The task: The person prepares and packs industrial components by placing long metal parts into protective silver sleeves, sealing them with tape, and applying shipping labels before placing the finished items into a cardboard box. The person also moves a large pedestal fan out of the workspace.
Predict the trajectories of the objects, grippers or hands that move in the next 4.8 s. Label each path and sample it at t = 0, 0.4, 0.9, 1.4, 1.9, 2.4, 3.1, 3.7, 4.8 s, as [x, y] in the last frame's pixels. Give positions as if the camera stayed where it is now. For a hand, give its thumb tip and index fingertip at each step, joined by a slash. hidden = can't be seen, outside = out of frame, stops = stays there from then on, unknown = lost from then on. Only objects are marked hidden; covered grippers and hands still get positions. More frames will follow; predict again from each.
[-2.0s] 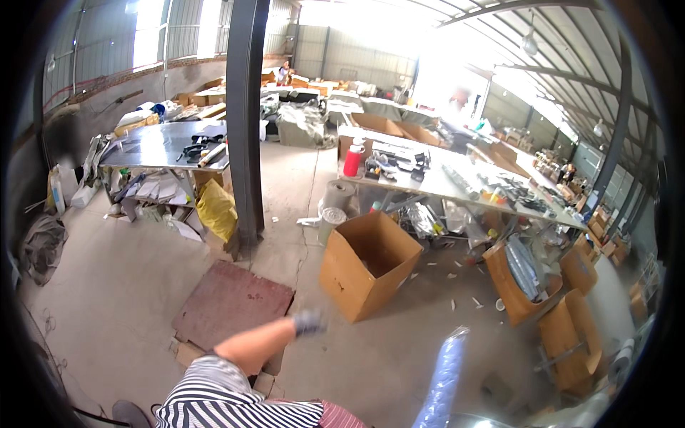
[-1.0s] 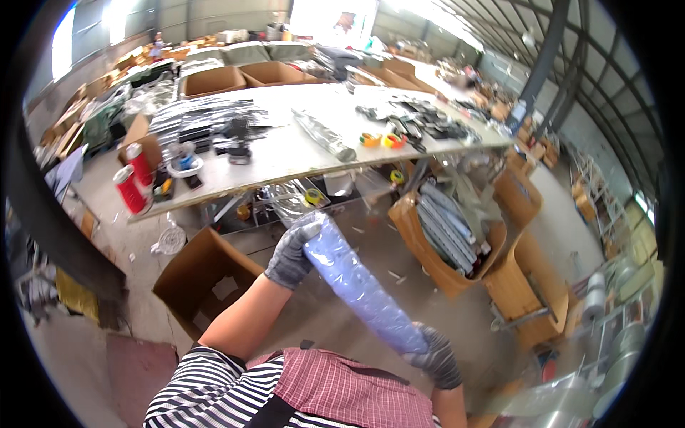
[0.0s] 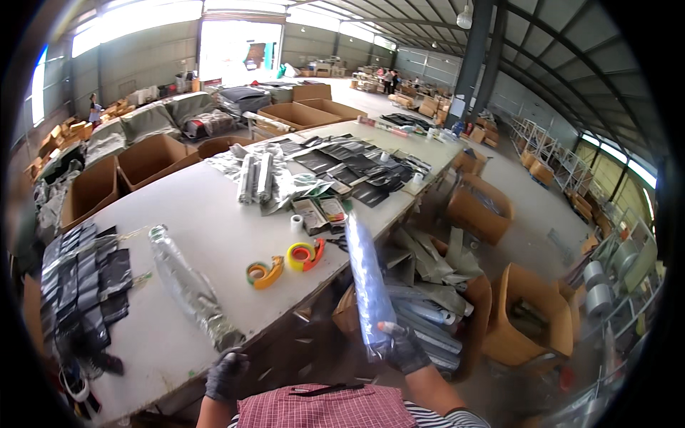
blue roll wrapped in clear plastic: [368, 287] [402, 242] [394, 137] [378, 147] hidden hidden hidden hidden hidden
left hand: [230, 356]/[237, 351] [260, 300]/[264, 300] [285, 272]/[285, 276] [280, 286]/[280, 287] [197, 398]/[195, 395] outside unknown
right hand: [383, 329]/[374, 326] [400, 281]/[400, 282] [386, 173]/[388, 176] [359, 232]/[357, 234] [230, 279]/[227, 280] unknown

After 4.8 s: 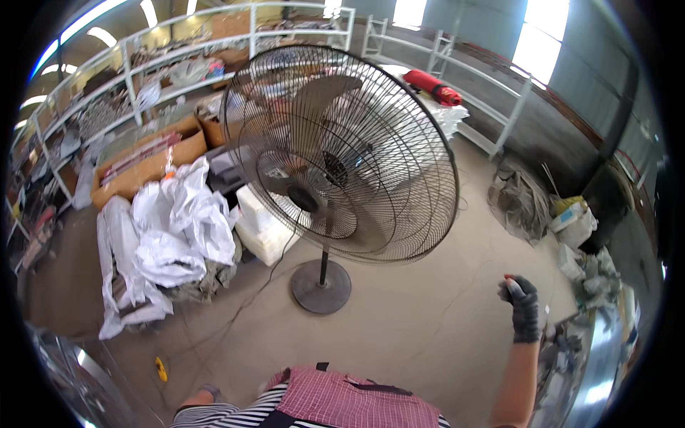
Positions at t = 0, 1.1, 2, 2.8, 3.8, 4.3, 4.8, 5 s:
large black pedestal fan: [334, 166] [310, 185] [268, 233] [199, 340] [146, 337] [149, 322] [154, 317] [160, 319]
left hand: [224, 384]/[222, 383] [399, 343]/[397, 343] [335, 214]/[323, 224] [266, 253]/[261, 250] [224, 299]/[218, 296] [225, 276]/[219, 275] [232, 268]/[228, 269] [247, 276]/[240, 283]
right hand: [512, 283]/[509, 279] [354, 199]/[348, 199] [328, 214]/[323, 212] [274, 262]/[258, 256] [230, 294]/[220, 291] [228, 273]/[223, 273] [234, 265]/[229, 268] [237, 275]/[231, 277]

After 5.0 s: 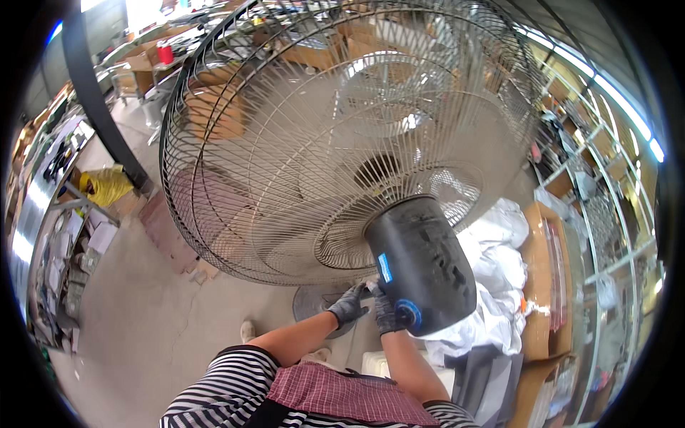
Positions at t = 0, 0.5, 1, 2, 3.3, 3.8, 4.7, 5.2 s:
large black pedestal fan: [375, 166] [357, 177] [369, 171] [407, 181] [405, 199] [407, 205] [407, 195] [403, 187]
left hand: [365, 304]/[366, 292] [213, 324]/[216, 319] [174, 315]/[177, 310] [169, 320]/[169, 320] [168, 308]/[169, 309] [170, 307]/[172, 308] [172, 308]/[173, 308] [169, 314]/[169, 314]
right hand: [370, 289]/[375, 284] [401, 313]/[403, 320] [435, 302]/[413, 310] [402, 272]/[421, 275] [399, 287]/[414, 280] [397, 291]/[412, 286] [404, 276]/[424, 282] [401, 275]/[419, 276]

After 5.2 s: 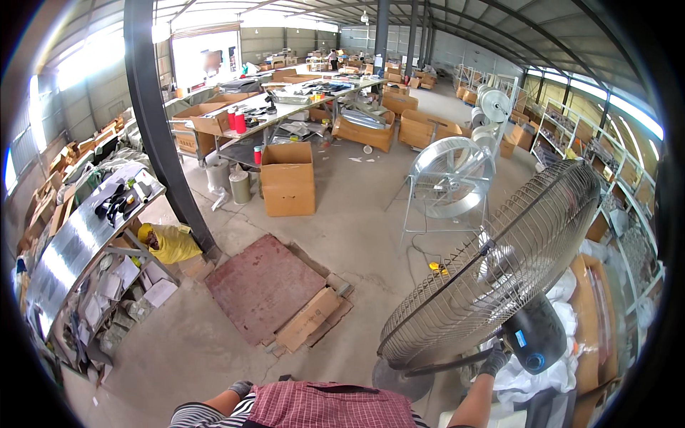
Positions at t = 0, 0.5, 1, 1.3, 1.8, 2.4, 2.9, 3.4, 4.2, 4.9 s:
large black pedestal fan: [498, 273] [502, 291] [495, 282] [487, 285] [302, 77] stops
left hand: [262, 390]/[258, 390] [264, 391]/[260, 391] [262, 397]/[259, 397] [259, 392]/[256, 391] [239, 367]/[239, 364] [260, 289]/[261, 286] [271, 268]/[271, 273] [309, 182]/[307, 186] [295, 119]/[290, 119] [270, 113]/[265, 112]
right hand: [496, 340]/[508, 338] [493, 347]/[502, 345] [493, 338]/[504, 335] [489, 342]/[502, 338] [365, 401]/[367, 404] [323, 302]/[325, 306] [350, 208]/[351, 211] [397, 193]/[398, 193] [358, 112]/[358, 112] [330, 113]/[330, 114]

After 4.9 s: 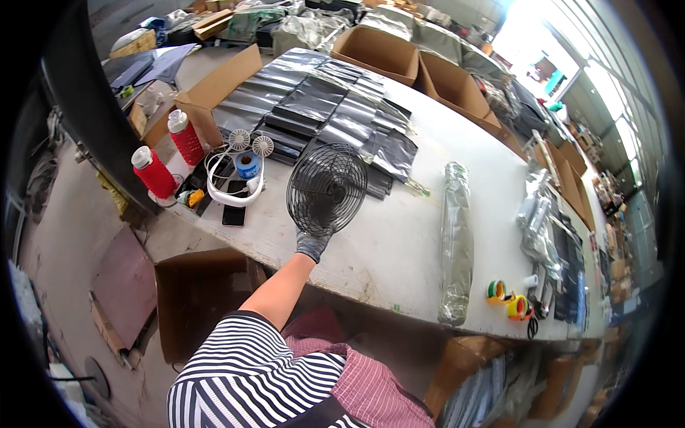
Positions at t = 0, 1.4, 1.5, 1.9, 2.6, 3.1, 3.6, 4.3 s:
small black desk fan: [326, 190] [308, 196] [303, 199] [307, 197] [310, 196] [307, 208] [254, 208] [292, 337]
left hand: [330, 210]/[322, 191] [313, 228]/[307, 220] [307, 231]/[305, 222] [324, 231]/[313, 220] [326, 214]/[309, 197] [292, 205]/[296, 213] [277, 213]/[273, 215] [301, 338]/[288, 314]
right hand: [425, 387]/[426, 386] [470, 301]/[469, 297] [469, 301]/[468, 297] [469, 301]/[468, 297] [468, 298]/[466, 296] [461, 297]/[459, 298] [473, 306]/[476, 300] [335, 334]/[305, 294]

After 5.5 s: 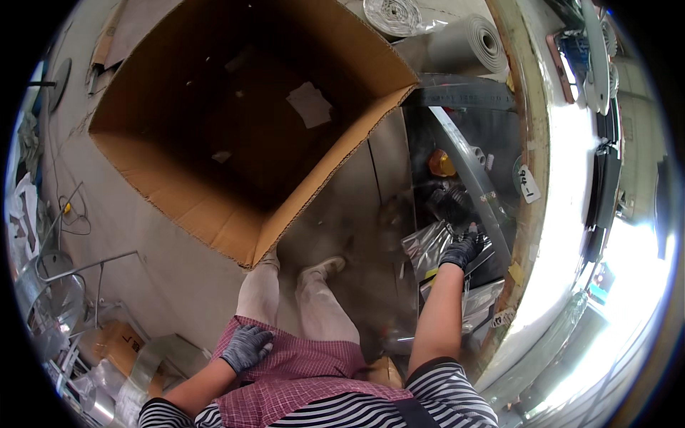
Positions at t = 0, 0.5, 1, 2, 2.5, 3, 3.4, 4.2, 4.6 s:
white shipping label: hidden hidden hidden [479, 402] [479, 402] [478, 396] [500, 421] outside outside
left hand: [271, 347]/[272, 335] [273, 342]/[272, 331] [295, 334]/[298, 318] [502, 370]/[536, 354] [503, 367]/[536, 354] [502, 367]/[536, 352] [514, 395]/[531, 388] outside outside
right hand: [473, 226]/[476, 223] [468, 223]/[471, 218] [354, 360]/[354, 340] [478, 406]/[479, 403] [470, 403]/[470, 403] [465, 400]/[462, 400] [494, 422]/[494, 419] outside outside

